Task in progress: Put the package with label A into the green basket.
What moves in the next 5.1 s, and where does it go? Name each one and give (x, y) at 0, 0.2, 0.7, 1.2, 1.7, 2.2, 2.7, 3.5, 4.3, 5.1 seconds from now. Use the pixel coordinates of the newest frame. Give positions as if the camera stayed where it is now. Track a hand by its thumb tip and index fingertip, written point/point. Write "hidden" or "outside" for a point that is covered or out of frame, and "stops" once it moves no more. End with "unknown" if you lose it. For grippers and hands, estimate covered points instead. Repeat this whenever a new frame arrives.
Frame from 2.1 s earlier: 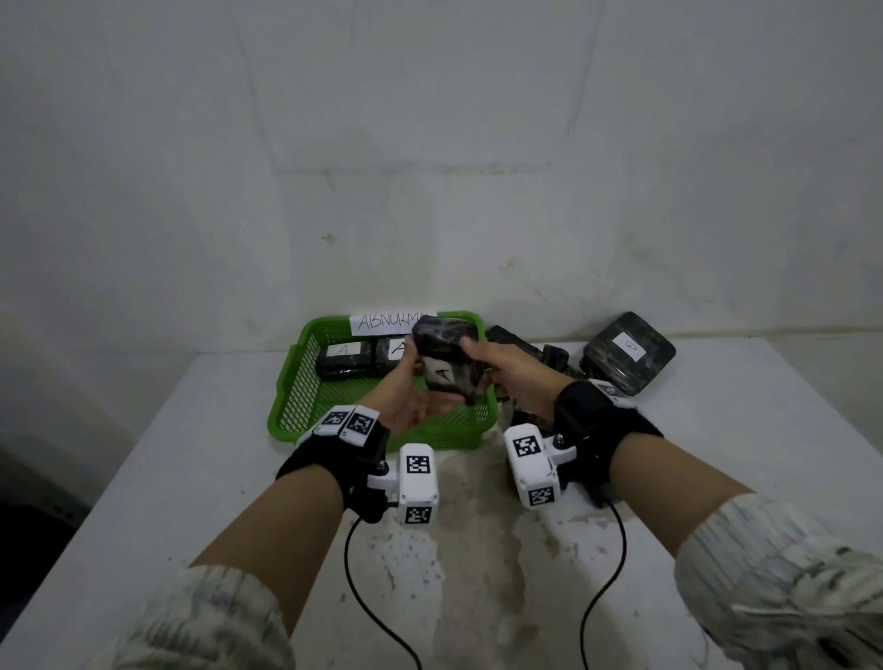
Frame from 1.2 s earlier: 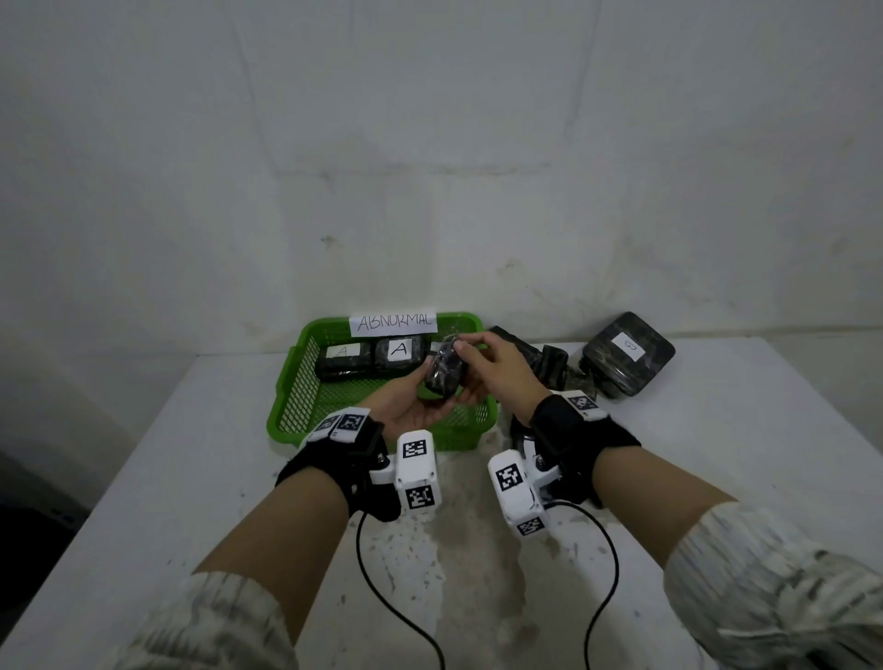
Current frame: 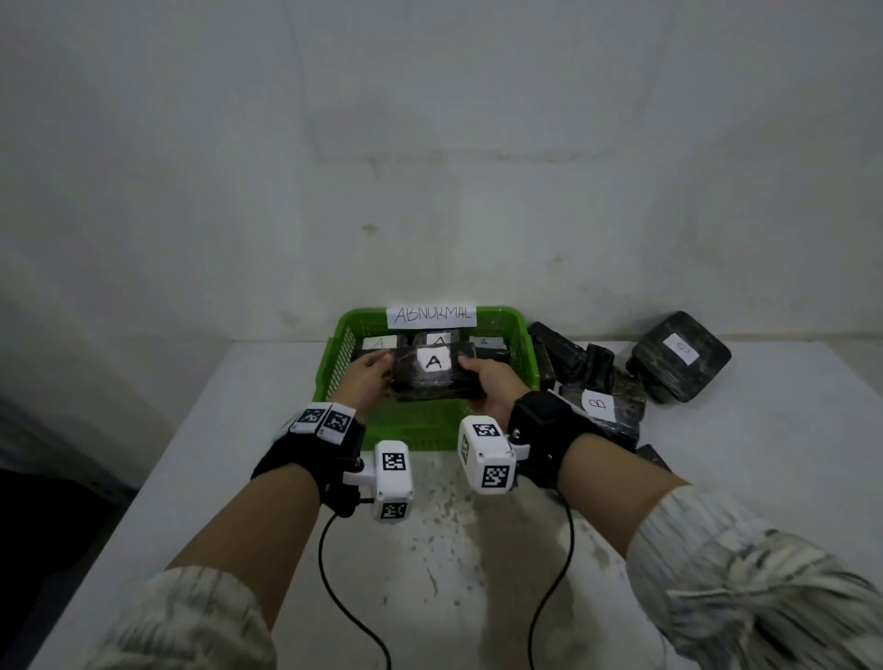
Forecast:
black wrapped package labeled A: (435, 372) (413, 368) (384, 375) (381, 386) stops
small brownish wrapped package labeled A: (628, 390) (628, 390) (628, 390) (628, 390) (626, 386) (624, 383) (623, 379) (529, 383) (517, 373) (507, 377)
left hand: (390, 359)/(395, 354) (343, 361)/(344, 353) (326, 377)/(325, 383) (350, 367)/(334, 380) (510, 366)/(478, 368) (533, 399)/(540, 410) (538, 395)/(518, 382) (518, 376)/(512, 352) (511, 381)/(498, 351) (482, 345)/(510, 355)
right hand: (457, 360)/(448, 368) (435, 363)/(433, 371) (396, 369)/(398, 374) (408, 362)/(414, 370) (578, 341)/(578, 339) (622, 388)/(622, 399) (633, 389)/(626, 385) (528, 353)/(506, 374) (519, 383)/(514, 363) (515, 369)/(522, 354)

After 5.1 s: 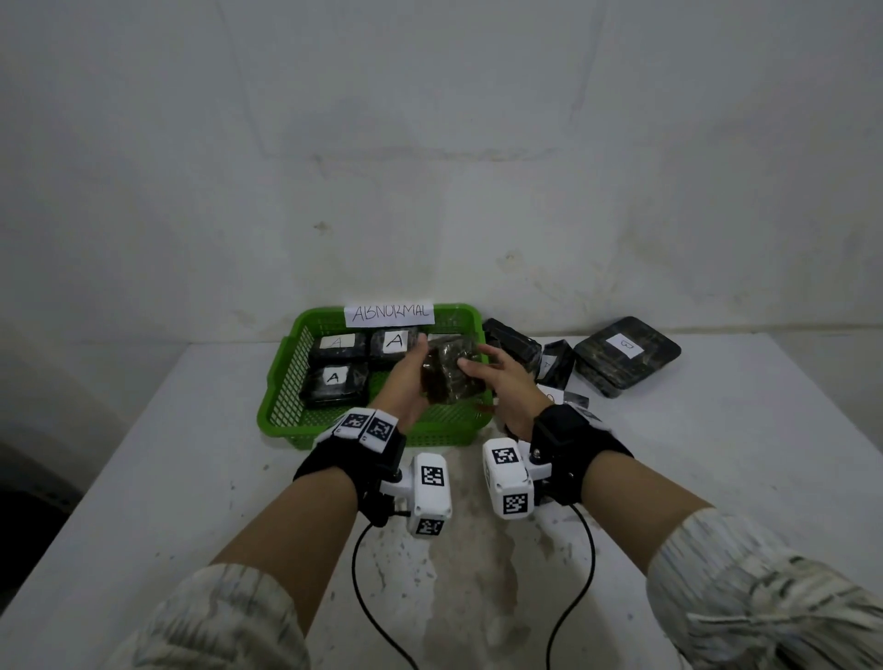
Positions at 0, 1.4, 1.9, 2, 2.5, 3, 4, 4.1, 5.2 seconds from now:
left hand: (424, 338)/(454, 348) (447, 377)/(441, 347) (434, 360)/(444, 349) (436, 350)/(456, 350) (446, 355)/(455, 350) (444, 364)/(447, 342) (452, 344)/(462, 350) (454, 351)/(458, 349) (435, 347)/(451, 356)
right hand: (457, 361)/(467, 347) (454, 369)/(447, 355) (467, 346)/(462, 343) (460, 347)/(464, 344) (455, 349)/(458, 341) (444, 375)/(454, 343) (457, 345)/(455, 343) (460, 349)/(457, 347) (444, 359)/(455, 331)

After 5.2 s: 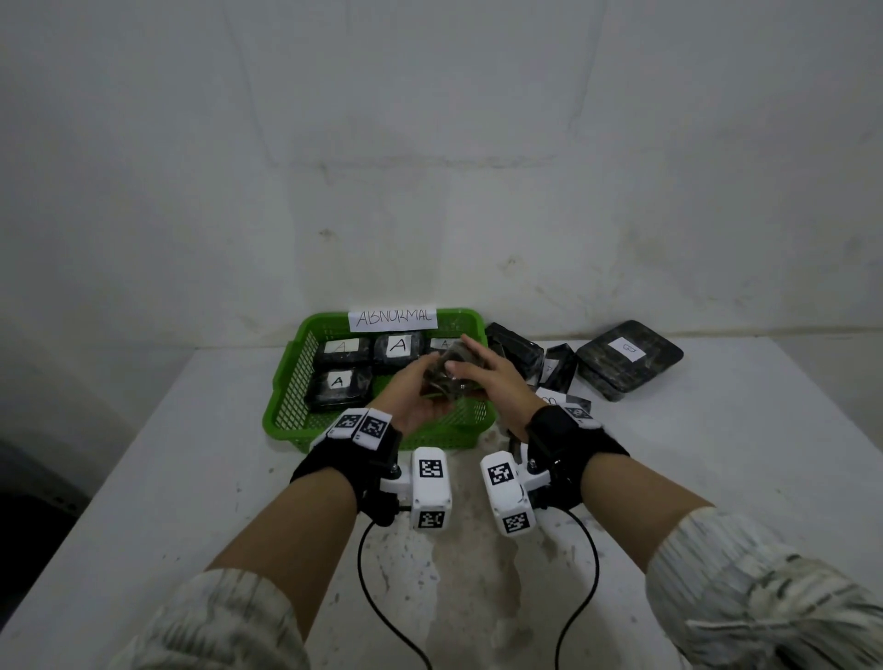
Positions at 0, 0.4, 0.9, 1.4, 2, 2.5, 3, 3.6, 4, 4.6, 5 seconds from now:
small brownish wrapped package labeled A: (454, 372) (465, 365) (456, 367) (438, 366) (437, 371) (434, 371) (401, 358) (403, 371) (391, 371) stops
left hand: (439, 351)/(454, 359) (452, 356)/(460, 368) (443, 349)/(452, 372) (411, 339)/(442, 360) (425, 354)/(450, 365) (418, 356)/(429, 375) (388, 365)/(388, 356) (298, 362)/(278, 356) unknown
right hand: (448, 362)/(458, 335) (458, 359)/(449, 356) (461, 359)/(450, 365) (459, 364)/(448, 364) (443, 381)/(445, 349) (449, 372)/(446, 344) (422, 352)/(435, 346) (401, 366)/(423, 375) (401, 379)/(403, 382) (491, 314)/(496, 316) (543, 368)/(554, 377)

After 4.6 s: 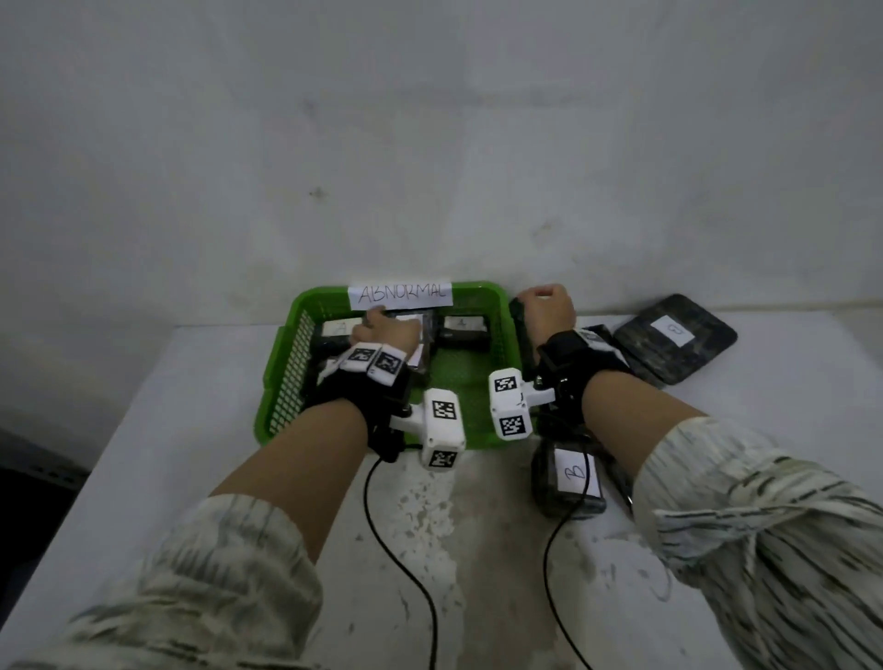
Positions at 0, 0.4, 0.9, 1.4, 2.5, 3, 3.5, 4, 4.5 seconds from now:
long black wrapped package labeled A: (592, 347) (594, 343) (598, 317) (515, 353) (500, 365) (494, 357) (474, 351) (476, 368) (481, 375)
left hand: (422, 319)/(381, 309) (509, 353)/(493, 346) (515, 347)/(501, 339) (509, 325)/(499, 306) (489, 369)/(478, 320) (487, 375)/(474, 334) (447, 329)/(466, 330) (470, 336)/(466, 334) (475, 337)/(468, 335)
right hand: (521, 294)/(525, 295) (577, 354)/(586, 362) (605, 321)/(611, 317) (518, 344)/(509, 347) (494, 368)/(487, 350) (486, 383)/(480, 348) (504, 341)/(486, 322) (501, 328)/(509, 326) (485, 343)/(481, 338)

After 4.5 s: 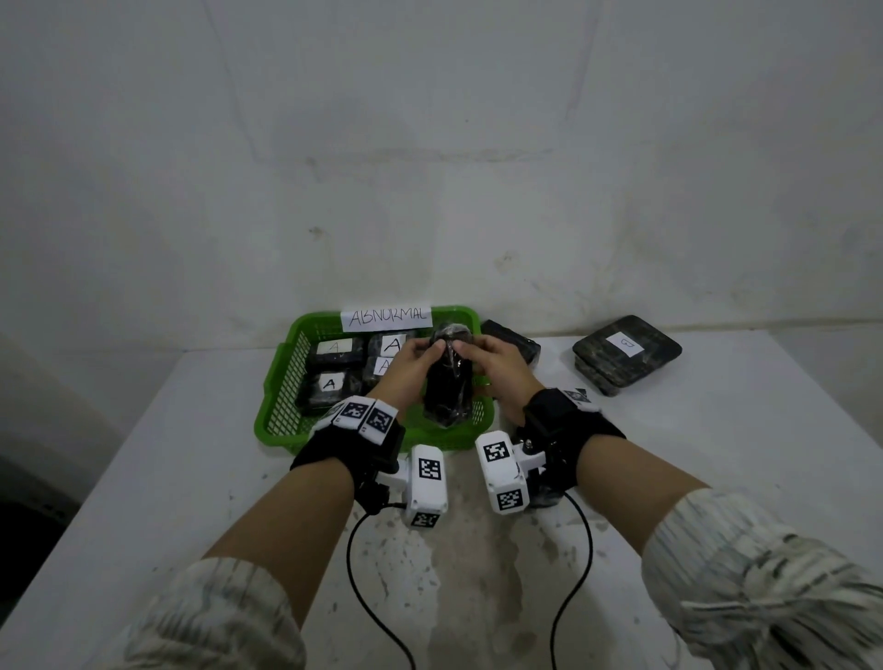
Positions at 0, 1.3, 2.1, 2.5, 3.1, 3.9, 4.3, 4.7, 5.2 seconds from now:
left hand: (443, 340)/(439, 342) (427, 368)/(430, 338) (439, 343)/(426, 339) (443, 361)/(424, 338) (434, 381)/(436, 343) (451, 346)/(443, 327) (431, 341)/(429, 326) (433, 362)/(414, 336) (421, 360)/(434, 368)
right hand: (451, 344)/(449, 342) (447, 351)/(455, 355) (447, 348)/(442, 356) (446, 372)/(435, 372) (468, 336)/(448, 348) (454, 345)/(456, 339) (446, 356)/(445, 355) (442, 380)/(434, 361) (445, 362)/(441, 348)

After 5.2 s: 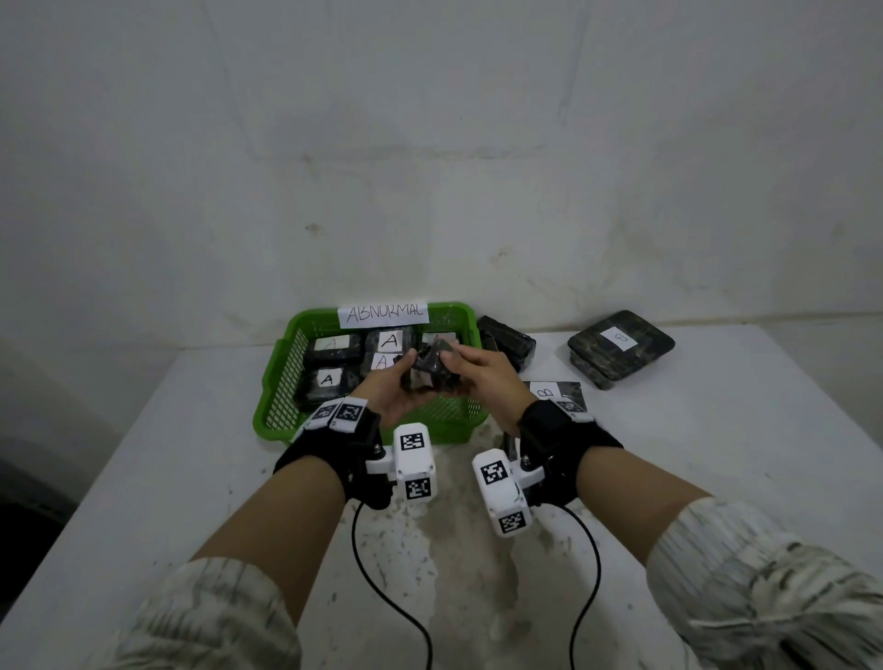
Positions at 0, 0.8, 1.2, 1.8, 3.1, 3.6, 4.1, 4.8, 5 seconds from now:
long black wrapped package labeled A: (433, 367) (454, 346) (457, 351) (423, 374) (323, 404) (327, 414) stops
left hand: (417, 354)/(431, 362) (428, 316)/(451, 319) (441, 334)/(440, 319) (379, 346)/(386, 366) (274, 422)/(255, 423) (273, 428)/(258, 425) (291, 405)/(257, 403) (479, 362)/(456, 355) (480, 364)/(467, 352)
right hand: (441, 354)/(437, 342) (475, 355)/(461, 350) (476, 351)/(462, 353) (448, 370)/(449, 385) (344, 399)/(352, 415) (349, 406)/(368, 416) (376, 375)/(383, 384) (496, 362)/(509, 355) (475, 364)/(485, 342)

